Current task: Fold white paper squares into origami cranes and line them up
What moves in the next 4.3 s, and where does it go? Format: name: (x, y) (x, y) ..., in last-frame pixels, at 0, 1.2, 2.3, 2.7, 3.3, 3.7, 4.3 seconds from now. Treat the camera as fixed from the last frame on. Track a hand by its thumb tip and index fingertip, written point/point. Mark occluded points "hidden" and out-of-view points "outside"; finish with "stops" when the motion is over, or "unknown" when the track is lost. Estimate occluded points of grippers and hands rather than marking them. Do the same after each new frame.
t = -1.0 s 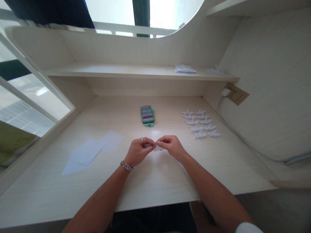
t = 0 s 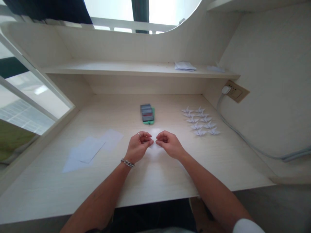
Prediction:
left hand: (154, 141)/(150, 137) (154, 140)/(153, 134) (156, 143)/(155, 142) (155, 143)/(155, 143) (156, 141)/(155, 141) (155, 140)/(153, 138) (155, 141)/(151, 137)

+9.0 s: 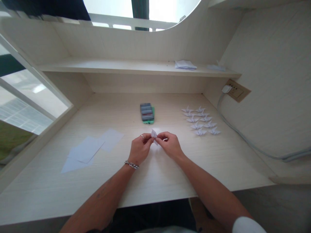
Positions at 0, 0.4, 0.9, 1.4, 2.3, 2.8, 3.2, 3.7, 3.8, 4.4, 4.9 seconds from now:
right hand: (156, 138)/(156, 138) (157, 137)/(157, 138) (156, 138)/(155, 139) (156, 138)/(155, 139) (157, 137)/(154, 135) (158, 134)/(158, 134) (157, 135)/(158, 135) (156, 136)/(157, 135) (156, 137)/(156, 135) (155, 138)/(155, 136) (151, 141)/(154, 145)

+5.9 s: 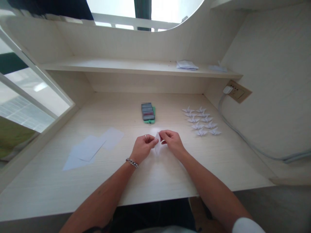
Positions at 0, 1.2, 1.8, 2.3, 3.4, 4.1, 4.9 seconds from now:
left hand: (159, 140)/(156, 143) (158, 140)/(153, 136) (157, 140)/(155, 137) (156, 140)/(158, 140) (155, 138)/(150, 135) (157, 140)/(155, 138) (157, 139)/(157, 140)
right hand: (159, 134)/(158, 136) (158, 140)/(159, 136) (157, 140)/(158, 137) (159, 138)/(159, 136) (156, 138)/(158, 136) stops

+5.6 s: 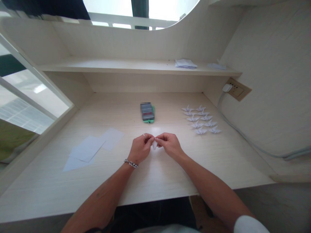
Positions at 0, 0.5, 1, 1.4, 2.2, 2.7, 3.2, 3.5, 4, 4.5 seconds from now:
folded white origami paper: (155, 144) (155, 139) (157, 138) (154, 138) (154, 134) (155, 134) (157, 139) (158, 140) (153, 136) (155, 138)
left hand: (154, 138)/(155, 141) (159, 140)/(157, 139) (158, 139)/(157, 141) (154, 138)/(151, 135) (155, 137)/(152, 136) (157, 138)/(153, 137) (158, 141)/(153, 135) (159, 143)/(155, 137) (154, 136)/(154, 136) (155, 136)/(156, 135)

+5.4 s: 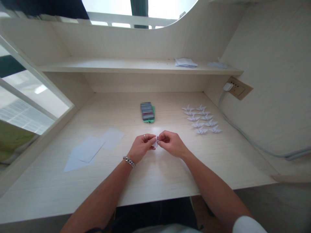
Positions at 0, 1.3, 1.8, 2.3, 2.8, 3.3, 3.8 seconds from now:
left hand: (158, 139)/(159, 139) (156, 139)/(149, 134) (157, 139)/(151, 134) (159, 140)/(156, 139) (154, 135)/(152, 134) (155, 138)/(151, 132) (155, 140)/(155, 144)
right hand: (158, 142)/(158, 141) (156, 140)/(156, 142) (157, 137)/(158, 141) (157, 138)/(157, 137) (159, 135)/(158, 134) (157, 139)/(159, 140) (158, 140)/(160, 145)

